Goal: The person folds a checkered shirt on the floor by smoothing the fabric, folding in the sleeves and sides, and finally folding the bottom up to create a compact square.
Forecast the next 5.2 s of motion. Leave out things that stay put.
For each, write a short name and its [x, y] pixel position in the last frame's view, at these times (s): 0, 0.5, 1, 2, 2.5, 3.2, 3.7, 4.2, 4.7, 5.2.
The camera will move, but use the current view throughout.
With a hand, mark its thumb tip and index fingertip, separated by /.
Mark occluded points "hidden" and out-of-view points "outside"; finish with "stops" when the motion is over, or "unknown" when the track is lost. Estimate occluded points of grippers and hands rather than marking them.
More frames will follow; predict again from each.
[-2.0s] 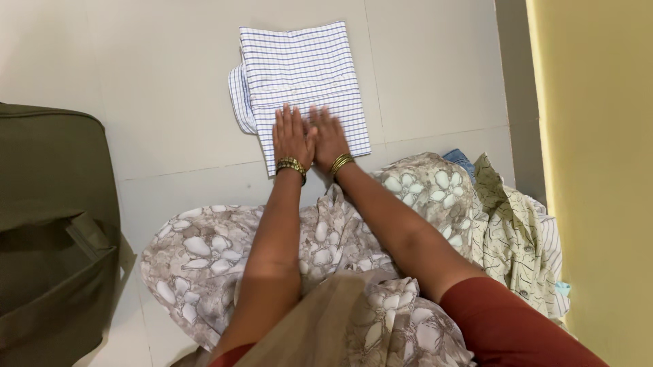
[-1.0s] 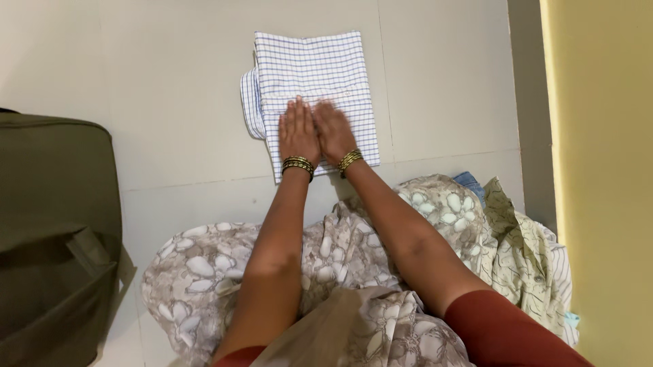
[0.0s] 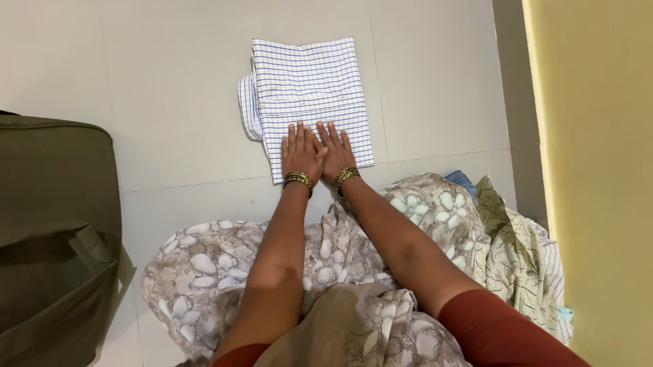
white and blue checkered shirt: [310, 108] [310, 108] [314, 106] [299, 116] [304, 120] stops
left hand: [325, 146]/[305, 124] [307, 137]/[284, 118] [315, 145]/[302, 120] [318, 140]/[306, 116] [308, 137]/[296, 114] [309, 115]/[295, 89] [289, 112]/[265, 89] [313, 139]/[297, 119] [289, 136]/[264, 120] [302, 130]/[285, 108]
right hand: [314, 149]/[314, 127] [341, 132]/[355, 111] [348, 109]/[347, 94] [318, 134]/[325, 109] [317, 129]/[327, 104] [304, 103]/[311, 81] [346, 92]/[360, 70] [312, 140]/[318, 118] [354, 123]/[371, 105] [315, 124]/[325, 98]

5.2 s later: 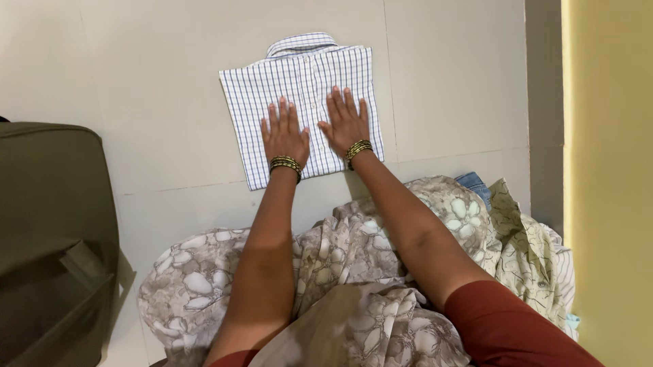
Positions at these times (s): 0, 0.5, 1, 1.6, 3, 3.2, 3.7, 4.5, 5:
white and blue checkered shirt: [304, 113] [304, 113] [304, 113] [304, 113] [299, 113] [300, 100] [305, 131] stops
left hand: [306, 127]/[289, 103] [299, 96]/[279, 71] [283, 109]/[256, 89] [298, 169]/[279, 149] [282, 194]/[281, 193] [281, 189]/[280, 188] [282, 183]/[279, 180] [267, 142]/[257, 138] [259, 137]/[248, 136]
right hand: [319, 120]/[331, 93] [300, 93]/[309, 67] [358, 89]/[377, 69] [352, 158]/[363, 137] [312, 105]/[308, 91] [317, 68]/[319, 55] [322, 170]/[319, 176] [359, 133]/[361, 129] [320, 108]/[328, 117]

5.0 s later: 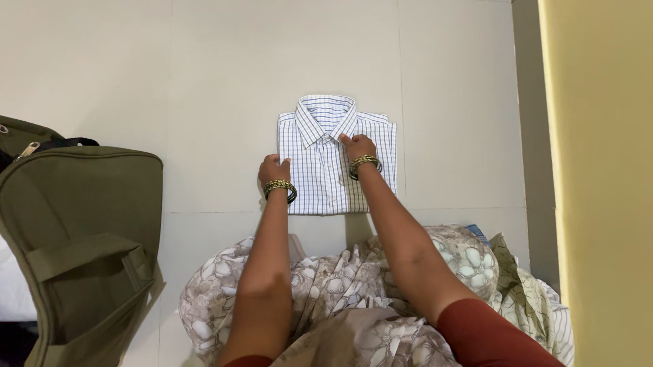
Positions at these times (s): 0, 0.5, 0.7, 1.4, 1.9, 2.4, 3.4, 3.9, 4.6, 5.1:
white and blue checkered shirt: [336, 160] [340, 160] [343, 161] [349, 162] [356, 143] stops
left hand: [287, 161]/[277, 160] [298, 152]/[286, 151] [291, 132]/[289, 137] [291, 129]/[288, 132] [306, 134]/[307, 136] [313, 152]/[294, 133] [318, 164]/[299, 147] [337, 172]/[321, 154] [315, 157]/[296, 141] [325, 159]/[313, 137]
right hand: [345, 139]/[351, 148] [388, 144]/[389, 147] [394, 141]/[397, 144] [390, 137]/[397, 142] [380, 127]/[374, 118] [371, 141]/[387, 123] [365, 157]/[378, 142] [344, 171]/[351, 152] [361, 149]/[376, 134] [338, 153]/[349, 133]

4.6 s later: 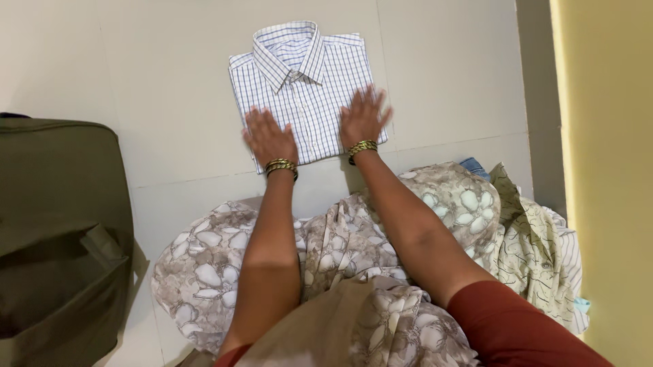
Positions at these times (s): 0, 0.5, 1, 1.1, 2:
left hand: [289, 126]/[265, 110] [300, 127]/[283, 104] [295, 119]/[283, 98] [297, 121]/[285, 97] [286, 99]/[260, 78]
right hand: [339, 111]/[354, 92] [313, 119]/[324, 94] [303, 111]/[303, 95] [300, 114]/[301, 93] [321, 86]/[333, 61]

